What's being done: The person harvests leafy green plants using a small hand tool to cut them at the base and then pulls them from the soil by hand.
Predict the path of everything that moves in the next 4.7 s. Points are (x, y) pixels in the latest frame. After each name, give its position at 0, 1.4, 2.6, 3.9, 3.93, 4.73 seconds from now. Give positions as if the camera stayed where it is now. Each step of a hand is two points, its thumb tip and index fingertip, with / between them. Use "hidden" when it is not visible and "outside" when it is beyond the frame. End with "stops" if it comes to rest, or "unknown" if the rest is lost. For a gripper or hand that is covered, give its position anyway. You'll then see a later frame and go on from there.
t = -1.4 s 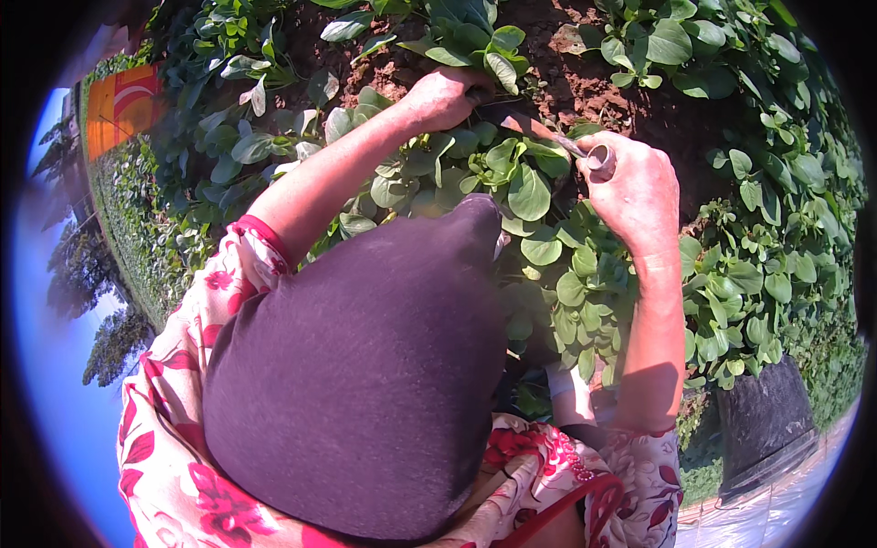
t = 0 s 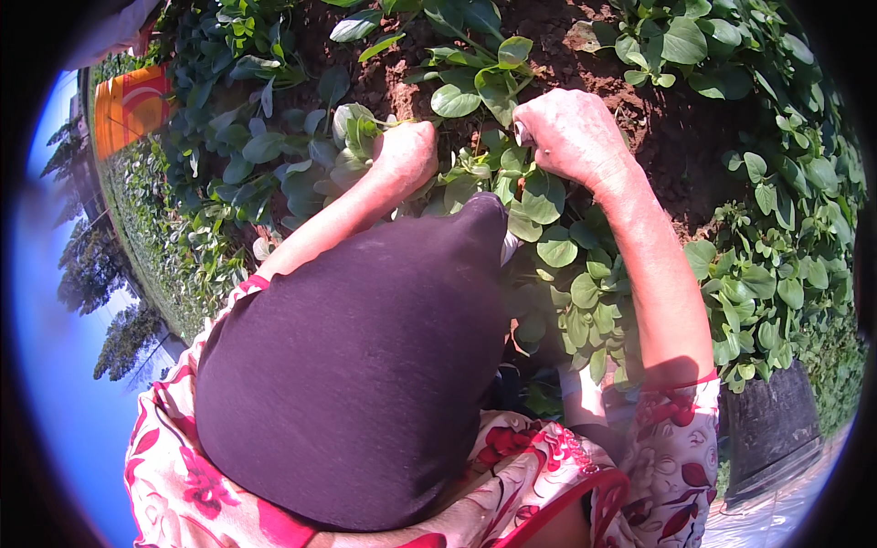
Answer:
small rusty metal hand sickle: (522, 134) (534, 159) (493, 153) (505, 189) (505, 191) (583, 196)
bunch of leafy green plants with roots: hidden hidden (420, 130) (443, 97) (445, 96) hidden
left hand: (423, 154)/(417, 155) (411, 156)/(406, 151) (430, 185)/(433, 173) (442, 126)/(431, 108) (447, 127)/(435, 112) (456, 138)/(460, 130)
right hand: (543, 141)/(534, 131) (547, 164)/(544, 156) (520, 161)/(511, 153) (546, 212)/(540, 208) (544, 213)/(539, 208) (623, 241)/(616, 214)

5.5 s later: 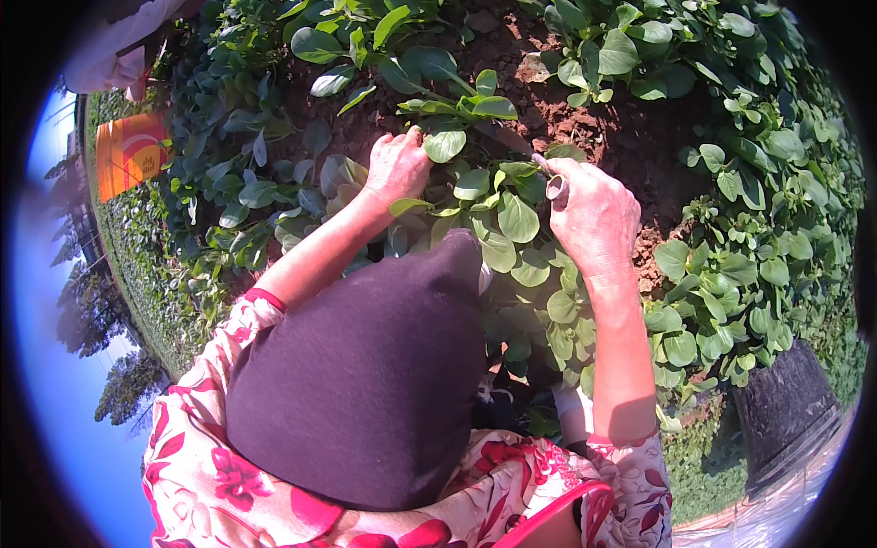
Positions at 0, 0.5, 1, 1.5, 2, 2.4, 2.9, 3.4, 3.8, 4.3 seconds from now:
small rusty metal hand sickle: (537, 160) (529, 163) (651, 202) (658, 127) (621, 139) (646, 125) (620, 110) (622, 109) (632, 102) (647, 82)
bunch of leafy green plants with roots: hidden hidden (583, 69) (552, 42) (529, 38) (540, 51) (544, 17) (556, 27) (557, 28) (545, 21)
left hand: (427, 157)/(430, 147) (428, 162)/(427, 155) (557, 125)/(566, 113) (545, 91)/(548, 83) (528, 81)/(530, 74) (528, 80)/(545, 63) (532, 27)/(537, 11) (547, 32)/(540, 19) (540, 31)/(538, 18) (531, 20)/(531, 12)
right hand: (560, 186)/(551, 168) (559, 193)/(550, 182) (653, 233)/(663, 216) (657, 164)/(663, 140) (628, 180)/(635, 162) (652, 158)/(660, 143) (634, 150)/(635, 124) (629, 136)/(630, 113) (636, 114)/(633, 103) (651, 92)/(645, 81)

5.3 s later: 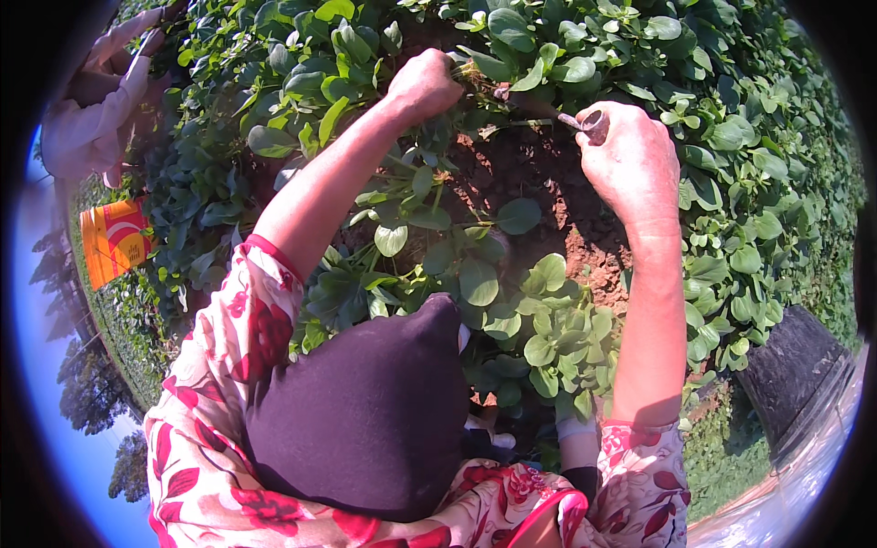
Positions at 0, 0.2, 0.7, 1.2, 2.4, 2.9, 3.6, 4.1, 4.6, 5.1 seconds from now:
small rusty metal hand sickle: (562, 118) (570, 111) (554, 83) (530, 108) (620, 201) (601, 191) (598, 178) (571, 156) (576, 157) (585, 167)
bunch of leafy green plants with roots: (474, 77) (478, 78) (473, 76) (452, 68) (555, 115) (522, 114) (606, 119) (541, 57) (546, 61) (557, 46)
left hand: (455, 91)/(450, 83) (459, 93)/(456, 84) (458, 88)/(456, 81) (439, 90)/(439, 81) (530, 127)/(539, 117) (502, 137)/(519, 131) (575, 138)/(577, 130) (537, 92)/(529, 91) (533, 99)/(528, 87) (540, 79)/(534, 78)
right hand: (590, 139)/(585, 125) (582, 128)/(568, 116) (566, 99)/(552, 89) (551, 126)/(540, 115) (625, 235)/(629, 225) (610, 216)/(609, 209) (603, 187)/(596, 187) (568, 179)/(574, 164) (567, 180)/(577, 165) (577, 195)/(587, 180)

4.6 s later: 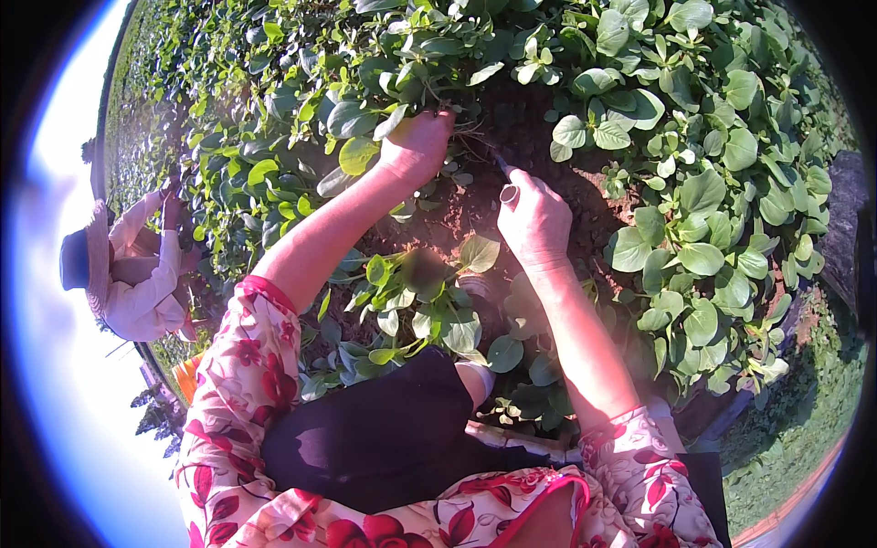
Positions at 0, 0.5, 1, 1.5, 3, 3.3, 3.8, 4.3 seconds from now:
small rusty metal hand sickle: (503, 166) (511, 171) (602, 123) (579, 153) (548, 140) (525, 121) (521, 93) (513, 83)
bunch of leafy green plants with roots: (432, 96) (432, 75) (487, 57) (476, 78) (448, 69) (439, 66) (429, 58) (426, 32)
left hand: (444, 136)/(435, 128) (438, 114)/(437, 115) (505, 95)/(505, 89) (493, 110)/(509, 99) (472, 98)/(487, 84) (468, 111)/(487, 95) (450, 101)/(451, 92) (449, 70)/(454, 63)
right hand: (508, 192)/(508, 173) (521, 202)/(520, 183) (596, 131)/(602, 113) (584, 178)/(586, 156) (548, 165)/(551, 143) (532, 157)/(536, 138) (538, 128)/(534, 110) (529, 117)/(521, 97)

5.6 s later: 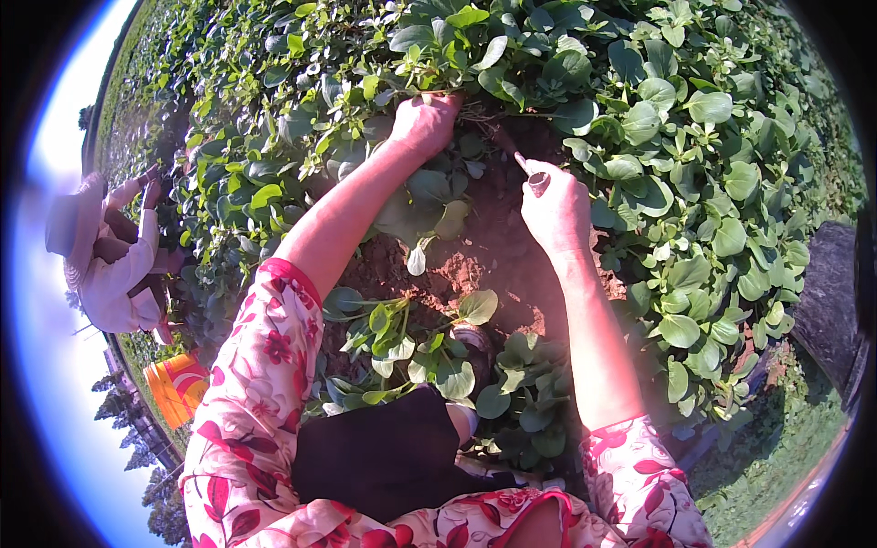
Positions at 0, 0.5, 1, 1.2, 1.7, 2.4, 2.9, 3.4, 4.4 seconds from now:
small rusty metal hand sickle: (518, 156) (505, 156) (534, 154) (521, 157) (503, 156) (504, 148) (473, 158) (493, 193) (500, 199)
bunch of leafy green plants with roots: (429, 79) (415, 80) (441, 80) (442, 71) (468, 62) (474, 61) (450, 66) (454, 63) (449, 41)
left hand: (443, 116)/(454, 106) (438, 116)/(438, 107) (453, 120)/(464, 105) (465, 111)/(474, 96) (491, 100)/(489, 90) (511, 96)/(501, 91) (484, 91)/(468, 84) (465, 92)/(461, 85) (479, 55)/(473, 43)
right hand: (523, 175)/(523, 161) (518, 175)/(517, 157) (537, 181)/(539, 162) (523, 181)/(527, 163) (484, 183)/(501, 157) (496, 159)/(509, 135) (455, 177)/(470, 155) (488, 198)/(497, 170) (515, 220)/(504, 183)

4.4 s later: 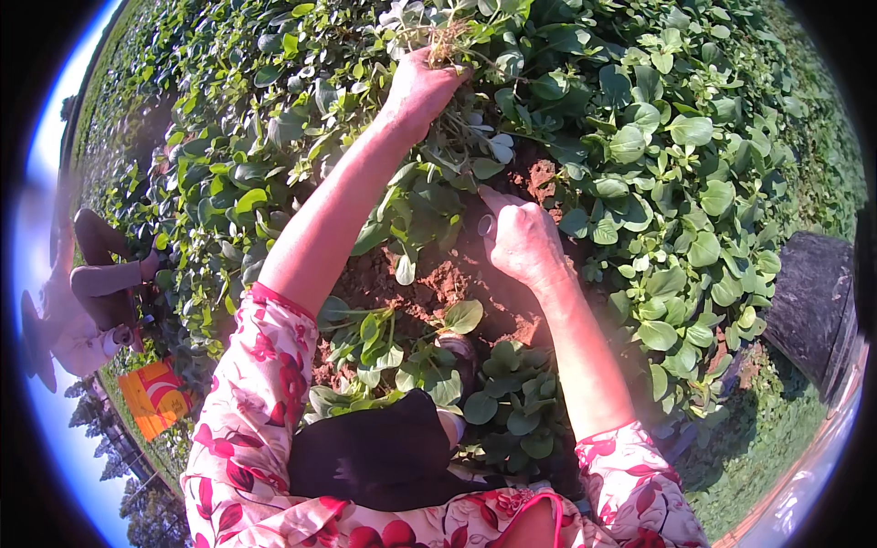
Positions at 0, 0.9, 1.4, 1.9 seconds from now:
small rusty metal hand sickle: (484, 212) (504, 178) (522, 249) (547, 289)
bunch of leafy green plants with roots: (441, 55) (461, 75) (473, 60) hidden
left hand: (471, 70)/(464, 58) (491, 111)/(480, 102) (505, 78)/(504, 73) unknown
right hand: (498, 233)/(487, 197) (505, 185)/(508, 163) (525, 304)/(532, 273) (534, 335)/(536, 318)

